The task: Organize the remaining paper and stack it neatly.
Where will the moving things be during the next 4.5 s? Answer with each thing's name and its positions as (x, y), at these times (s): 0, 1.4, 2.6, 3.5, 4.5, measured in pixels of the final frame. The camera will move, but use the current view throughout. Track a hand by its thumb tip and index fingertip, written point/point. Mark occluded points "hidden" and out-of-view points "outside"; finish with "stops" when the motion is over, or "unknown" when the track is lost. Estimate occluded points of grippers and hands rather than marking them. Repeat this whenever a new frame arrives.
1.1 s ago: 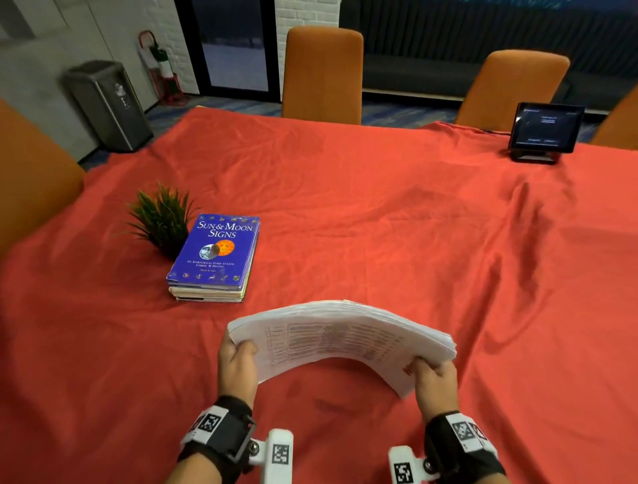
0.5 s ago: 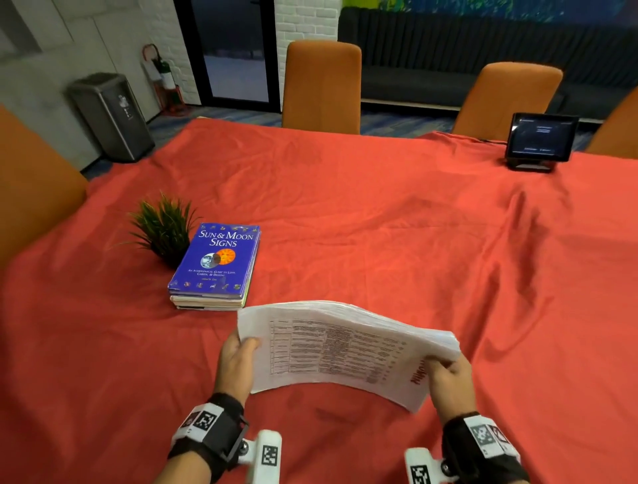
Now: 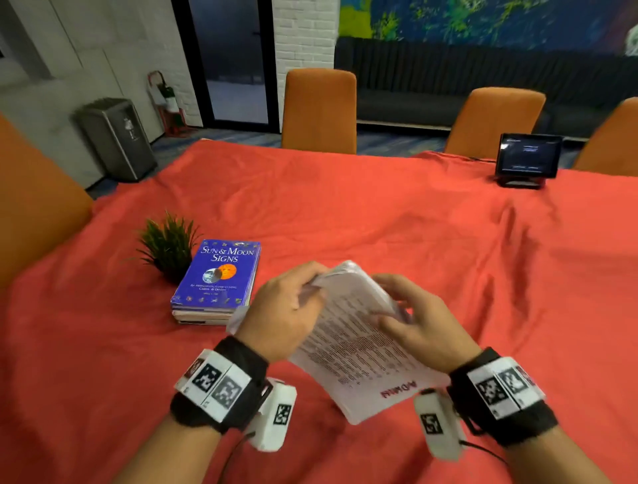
stack of printed papers marked ADMIN: (344, 339) (351, 316) (349, 341) stops
left hand: (326, 290)/(332, 284) (300, 309)/(302, 288) (299, 323)/(291, 311) (254, 347)/(264, 335) (314, 288)/(300, 271)
right hand: (372, 317)/(367, 287) (410, 302)/(395, 289) (403, 302)/(397, 303) (431, 346)/(418, 335) (370, 286)/(373, 303)

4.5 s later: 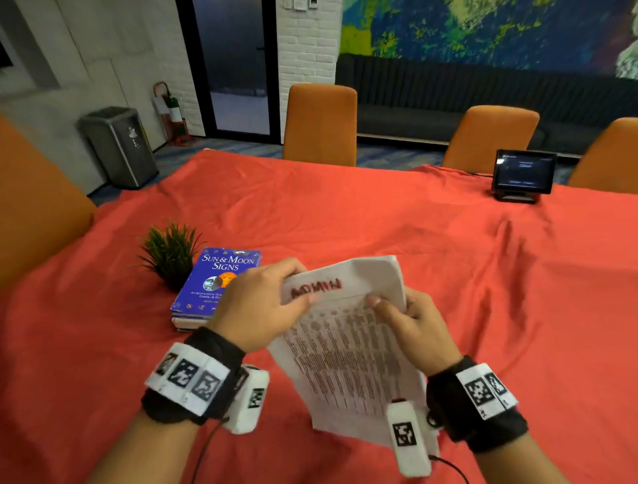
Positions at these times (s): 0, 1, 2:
stack of printed papers marked ADMIN: (345, 351) (338, 339) (300, 323)
left hand: (316, 297)/(302, 280) (287, 371)/(278, 359) (258, 338)/(258, 340)
right hand: (370, 296)/(373, 313) (368, 387)/(361, 363) (335, 343)/(331, 339)

